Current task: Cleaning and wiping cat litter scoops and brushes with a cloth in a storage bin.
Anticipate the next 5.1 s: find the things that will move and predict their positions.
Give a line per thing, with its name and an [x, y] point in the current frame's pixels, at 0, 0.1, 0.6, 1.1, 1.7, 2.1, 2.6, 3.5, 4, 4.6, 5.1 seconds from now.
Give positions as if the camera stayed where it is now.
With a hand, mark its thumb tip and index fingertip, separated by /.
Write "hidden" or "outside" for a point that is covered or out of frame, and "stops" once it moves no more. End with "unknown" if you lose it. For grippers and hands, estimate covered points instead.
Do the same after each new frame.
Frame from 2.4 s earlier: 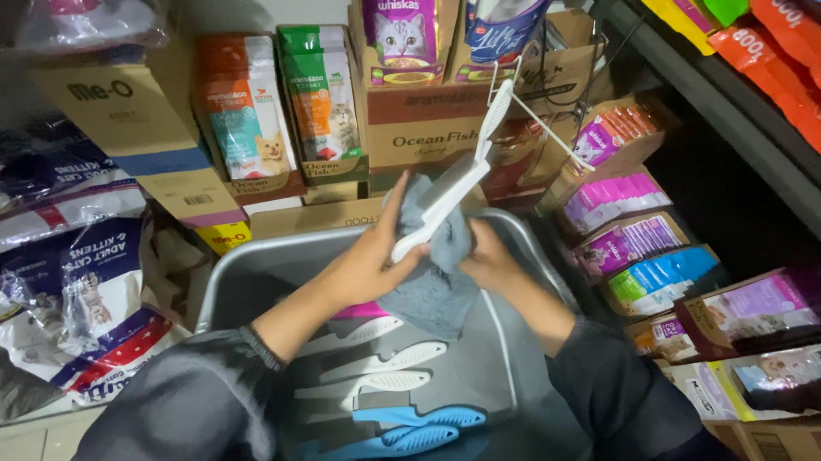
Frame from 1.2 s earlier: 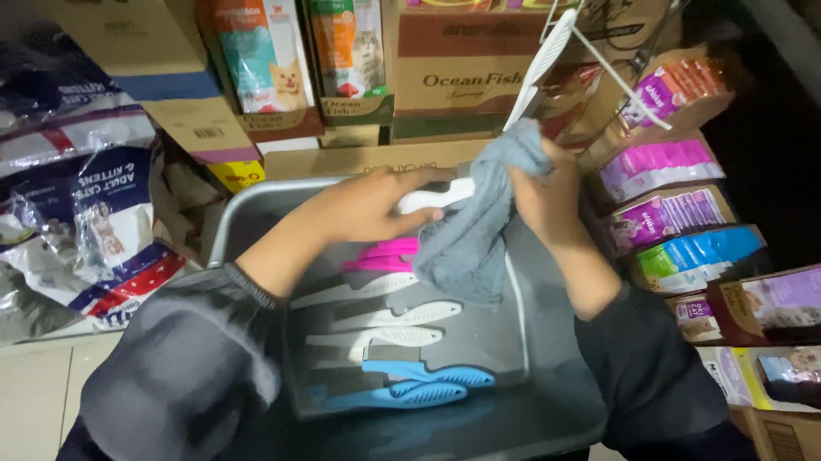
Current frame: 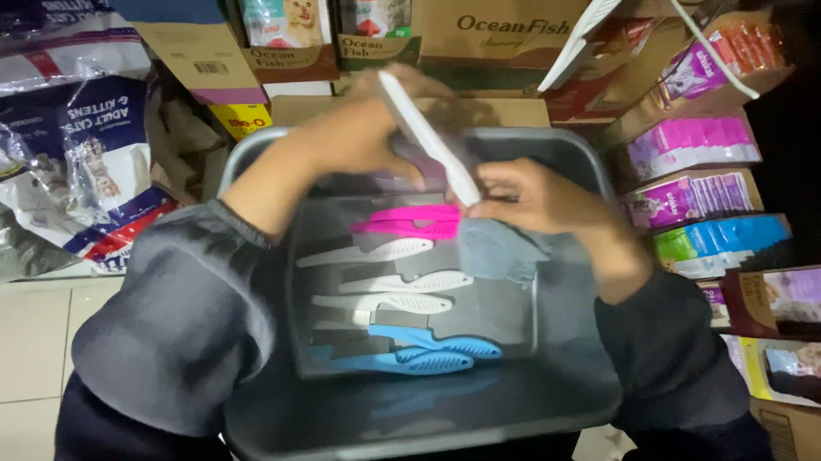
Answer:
grey-blue cloth: [503, 248] [512, 260] [512, 217] [528, 171] [537, 162] [551, 149] [576, 143] [615, 158] [682, 190] [631, 205] [621, 189]
white pet comb: [430, 138] [430, 175] [405, 268] stops
white pet comb: [577, 41] [577, 41] [577, 41] outside outside outside outside [687, 18] [748, 33] [679, 78] [721, 66]
left hand: [422, 186]/[450, 120] [408, 153]/[423, 114] [445, 142]/[452, 120] [449, 142]/[466, 117] [449, 147]/[464, 119] [451, 149]/[464, 117] [456, 153]/[467, 118] [461, 133]/[472, 112] stops
right hand: [471, 218]/[459, 204] [481, 236]/[459, 213] [500, 145]/[501, 139] [582, 13]/outside [599, 2]/outside outside outside outside outside [679, 85]/[661, 69] [754, 47]/[710, 51]

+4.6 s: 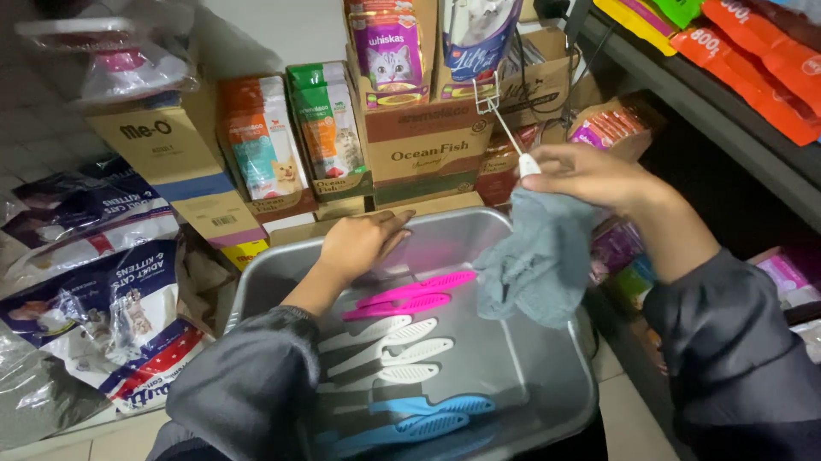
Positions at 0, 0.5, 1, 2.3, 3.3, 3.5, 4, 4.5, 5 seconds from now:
grey-blue cloth: [539, 256] [535, 247] [539, 257] [412, 276] [430, 264] [434, 245] [442, 261] stops
white pet comb: [529, 169] [558, 156] [554, 173] [391, 202] [366, 187] [378, 190] [411, 221] [412, 210] [411, 242]
left hand: [403, 234]/[409, 216] [403, 234]/[407, 218] [402, 233]/[408, 215] [391, 212]/[398, 218] [366, 188]/[382, 204] [376, 198]/[389, 212] [411, 232]/[400, 241] [413, 224]/[414, 233] [420, 253]/[415, 250]
right hand: [531, 173]/[523, 164] [570, 142]/[554, 147] [553, 155]/[547, 167] [418, 228]/[416, 226] [445, 199]/[448, 190] [461, 187]/[475, 157] [440, 211]/[460, 161] [462, 189]/[477, 161] [444, 198]/[461, 168]

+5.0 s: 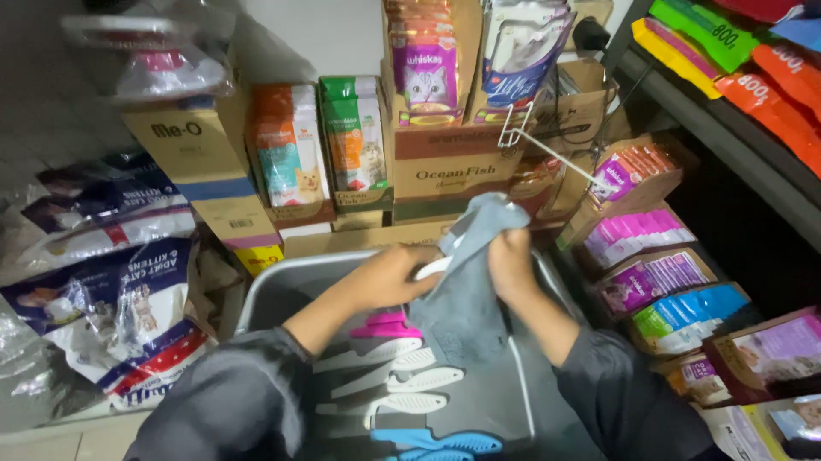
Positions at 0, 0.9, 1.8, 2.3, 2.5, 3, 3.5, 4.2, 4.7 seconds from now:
grey-blue cloth: [467, 282] [468, 276] [463, 293] [478, 280] [472, 302] [493, 336] [488, 340] [471, 326] [438, 256]
white pet comb: [436, 265] [472, 170] [403, 223] [396, 355] [418, 351] [378, 378] [383, 367] [378, 355] [371, 348]
left hand: [443, 277]/[437, 273] [426, 224]/[423, 209] [385, 207]/[395, 198] [402, 323]/[409, 320] [401, 312]/[409, 319] [377, 340]/[372, 321] [382, 337]/[400, 321] [420, 325]/[418, 303] [406, 213]/[418, 201]
right hand: [471, 220]/[493, 191] [473, 225]/[476, 202] [464, 241]/[457, 212] [540, 212]/[491, 221] [483, 220]/[488, 249] [474, 329]/[481, 327] [479, 325]/[480, 304] [444, 282]/[440, 276] [440, 260]/[440, 231]

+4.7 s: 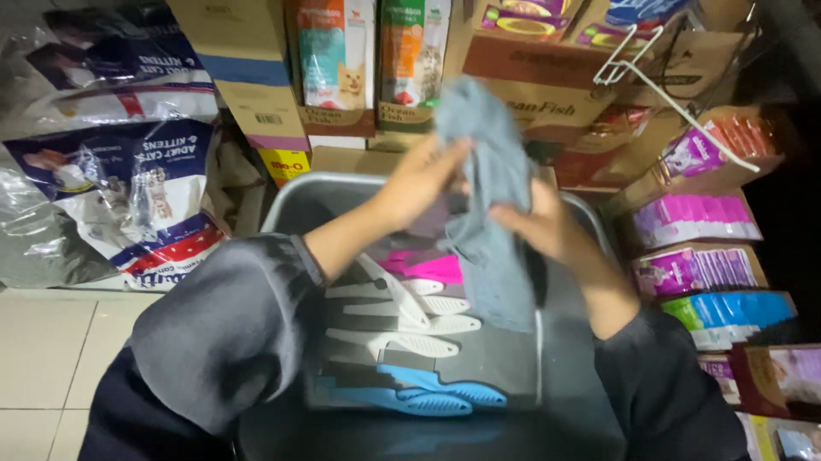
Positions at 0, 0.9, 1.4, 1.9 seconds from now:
grey-blue cloth: [490, 205] [442, 93] [444, 222] [371, 235]
left hand: [465, 148]/[480, 137] [374, 92]/[380, 50] [445, 233]/[433, 233] [449, 221]/[408, 180]
right hand: [493, 210]/[498, 177] [536, 154]/[535, 144] [516, 184]/[515, 176] [481, 246]/[480, 243]

